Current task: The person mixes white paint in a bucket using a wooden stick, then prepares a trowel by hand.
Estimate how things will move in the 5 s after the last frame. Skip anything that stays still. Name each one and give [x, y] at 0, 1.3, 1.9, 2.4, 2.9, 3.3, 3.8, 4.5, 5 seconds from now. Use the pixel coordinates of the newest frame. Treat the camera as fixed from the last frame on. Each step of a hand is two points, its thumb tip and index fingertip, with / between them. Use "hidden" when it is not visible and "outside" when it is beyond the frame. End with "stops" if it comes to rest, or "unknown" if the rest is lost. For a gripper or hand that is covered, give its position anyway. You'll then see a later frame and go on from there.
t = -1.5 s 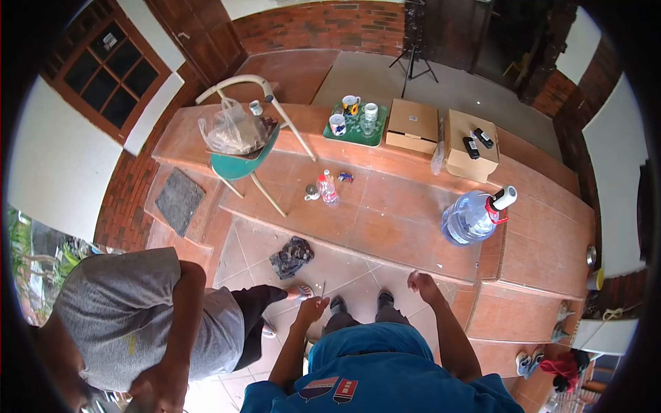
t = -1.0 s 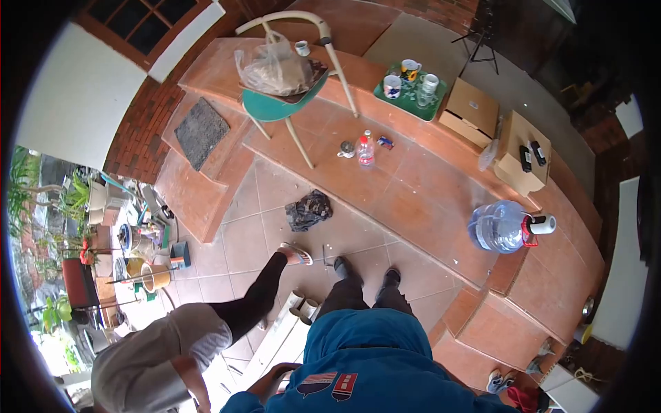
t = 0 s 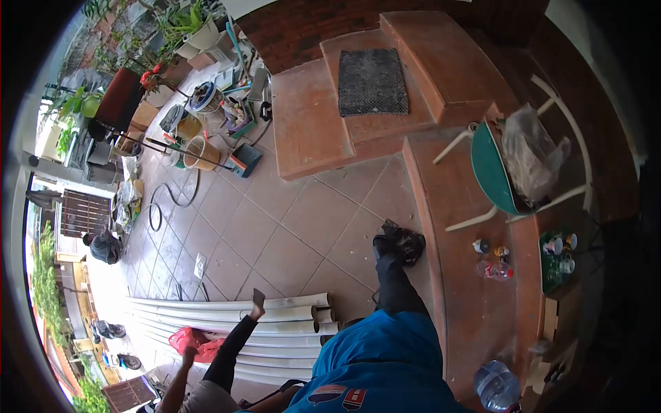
left hand: [307, 316]/[306, 316] [211, 273]/[217, 279] [158, 206]/[159, 219] [133, 210]/[135, 214] [134, 193]/[135, 196] [121, 164]/[120, 168] [149, 140]/[151, 141] [163, 126]/[165, 128] [162, 125]/[163, 127]
right hand: [434, 334]/[429, 337] [280, 198]/[285, 207] [186, 169]/[193, 172] [144, 173]/[149, 175] [136, 160]/[139, 162] [137, 159]/[139, 160] [150, 142]/[152, 143] [168, 126]/[170, 128] [170, 126]/[171, 128]

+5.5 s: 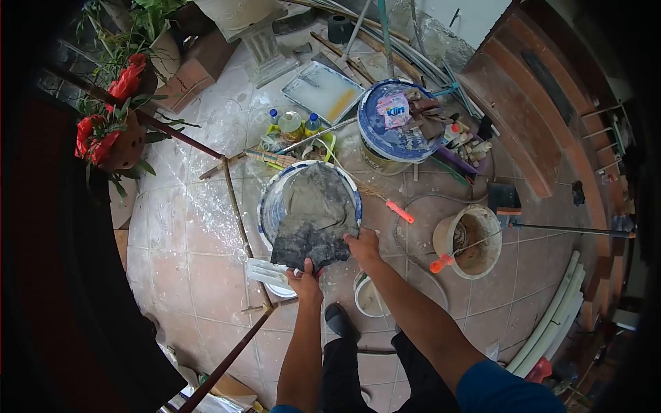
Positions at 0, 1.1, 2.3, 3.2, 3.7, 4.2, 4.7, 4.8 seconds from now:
dirty gray rag: [314, 219] [446, 207] [320, 216] [315, 218] stops
large paint-stained blue lid: [310, 209] [437, 187] [311, 206] [307, 213] stops
metal plastering trowel: [274, 275] [274, 275] [274, 275] [283, 276] [287, 279] [288, 306] [283, 305] [282, 306]
small open paint bucket: [373, 296] [373, 296] [373, 296] [373, 296] [377, 293] [368, 289] [360, 280] [366, 278]
left hand: [307, 260]/[297, 262] [375, 294]/[370, 289] [297, 266]/[301, 264] [307, 286]/[297, 294] [299, 291]/[297, 292] [308, 323]/[303, 322] [304, 320]/[298, 320] [302, 323]/[297, 323]
right hand: [347, 235]/[351, 235] [470, 241]/[470, 232] [351, 236]/[352, 230] [378, 286]/[386, 283] [390, 298]/[398, 294] [388, 289]/[390, 284] [377, 278]/[383, 271] [384, 272]/[394, 267]

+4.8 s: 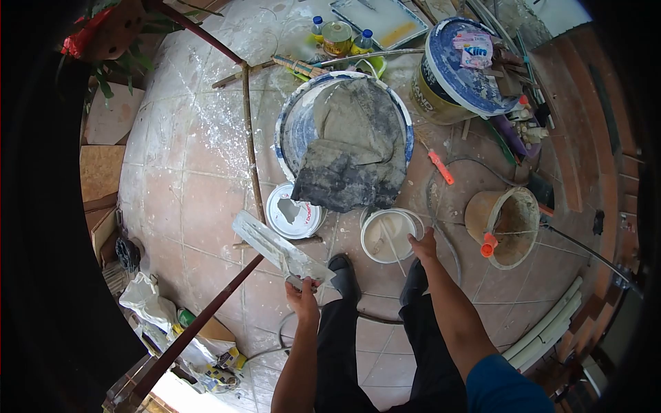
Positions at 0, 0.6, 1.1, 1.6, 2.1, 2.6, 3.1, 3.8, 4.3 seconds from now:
dirty gray rag: [350, 148] [355, 146] [477, 167] stops
metal plastering trowel: [283, 251] [267, 265] [265, 268] [280, 275] [291, 281] [274, 316] [243, 302] [267, 252] [254, 262]
small open paint bucket: [390, 235] [394, 238] [394, 238] [394, 238] [386, 236] [397, 285] [347, 151] [340, 121] [340, 121]
paint-coated stirring stick: [393, 247] [393, 247] [393, 247] [393, 247] [393, 247] [393, 247] [393, 247] [365, 158] [384, 121]
left hand: [307, 279]/[300, 277] [300, 298]/[294, 296] [300, 302]/[294, 300] [311, 309]/[304, 306] [316, 313]/[311, 312] [306, 342]/[299, 340] [289, 331]/[283, 332] [328, 294]/[321, 297] [319, 304]/[314, 305]
right hand: [414, 234]/[425, 231] [377, 180]/[385, 191] [562, 159]/[559, 165] [470, 208]/[467, 210] [411, 243]/[414, 236] [442, 287]/[448, 277] [415, 164]/[422, 149] [386, 160]/[401, 155] [431, 107]/[430, 103]

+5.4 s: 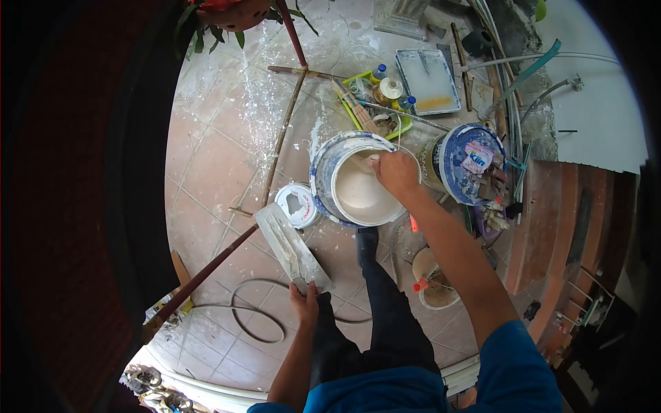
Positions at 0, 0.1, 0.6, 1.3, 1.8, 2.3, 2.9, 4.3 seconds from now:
metal plastering trowel: [292, 250] [291, 250] [295, 253] [320, 255] [332, 260] [335, 263] [339, 257] [294, 212]
paint-coated stirring stick: [369, 162] [369, 162] [398, 197] stops
green bucket with holed white lid: [296, 205] [296, 205] [296, 205] [296, 205] [296, 205] [296, 205] [296, 206] [275, 260]
left hand: [312, 283]/[307, 283] [312, 284]/[307, 284] [316, 285]/[312, 286] [333, 285]/[332, 283] [308, 229]/[312, 227] [312, 222]/[316, 219] [310, 221]/[308, 225] [268, 280]/[274, 286]
right hand: [371, 166]/[385, 166] [371, 165]/[386, 167] [364, 271]/[382, 275] [324, 271]/[331, 271] [334, 270]/[336, 273] [336, 273]/[338, 275] [340, 268]/[342, 270] [309, 230]/[310, 223]

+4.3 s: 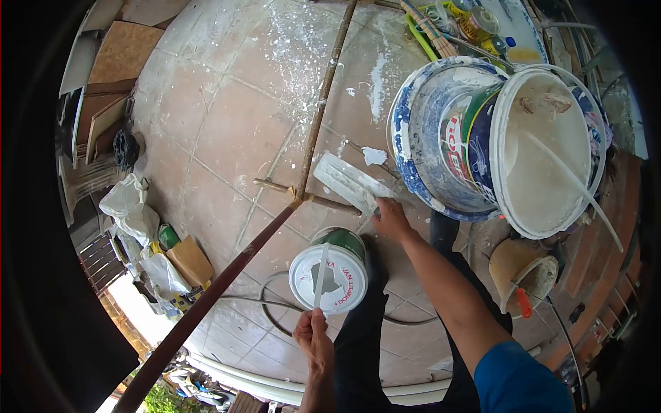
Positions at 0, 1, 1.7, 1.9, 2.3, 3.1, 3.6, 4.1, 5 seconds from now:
metal plastering trowel: [354, 186] [343, 177] stops
green bucket with holed white lid: [328, 276] outside [546, 387] [571, 377] [582, 352] [587, 339] [595, 316] [607, 308] [619, 298]
left hand: [315, 311]/[325, 320] outside unknown
right hand: [376, 215]/[378, 204] [437, 326]/[422, 314] [535, 322]/[515, 321] [550, 331]/[534, 325] [559, 313]/[538, 310] [561, 328]/[539, 324] [564, 321]/[543, 316] [572, 323]/[551, 318] [591, 324]/[566, 336]

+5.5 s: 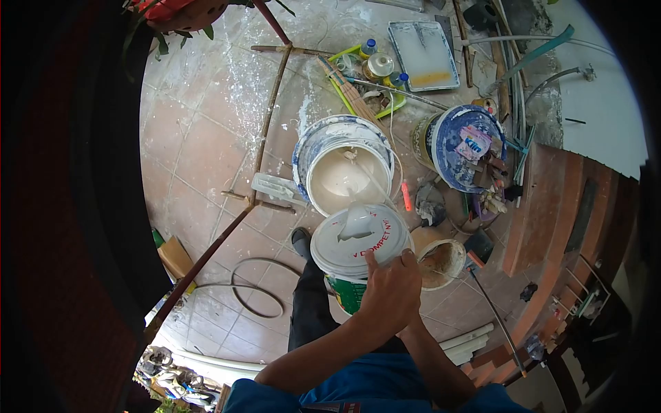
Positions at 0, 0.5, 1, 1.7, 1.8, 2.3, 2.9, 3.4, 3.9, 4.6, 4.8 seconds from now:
left hand: [409, 283]/[400, 275] [407, 280]/[402, 266] [408, 277]/[402, 264] [408, 274]/[402, 262] [408, 272]/[403, 262] [409, 273]/[402, 259] [405, 271]/[403, 259] [407, 270]/[403, 255] [410, 292]/[404, 288] [419, 298]/[404, 280] [418, 305]/[403, 284]
right hand: [409, 278]/[385, 274] [406, 275]/[391, 271] [407, 277]/[390, 275] [406, 277]/[390, 274] [406, 278]/[390, 275] [407, 279]/[389, 277] [406, 280]/[388, 281] [399, 282]/[388, 281] [407, 275]/[388, 269] [406, 289]/[389, 285] [404, 292]/[387, 287]

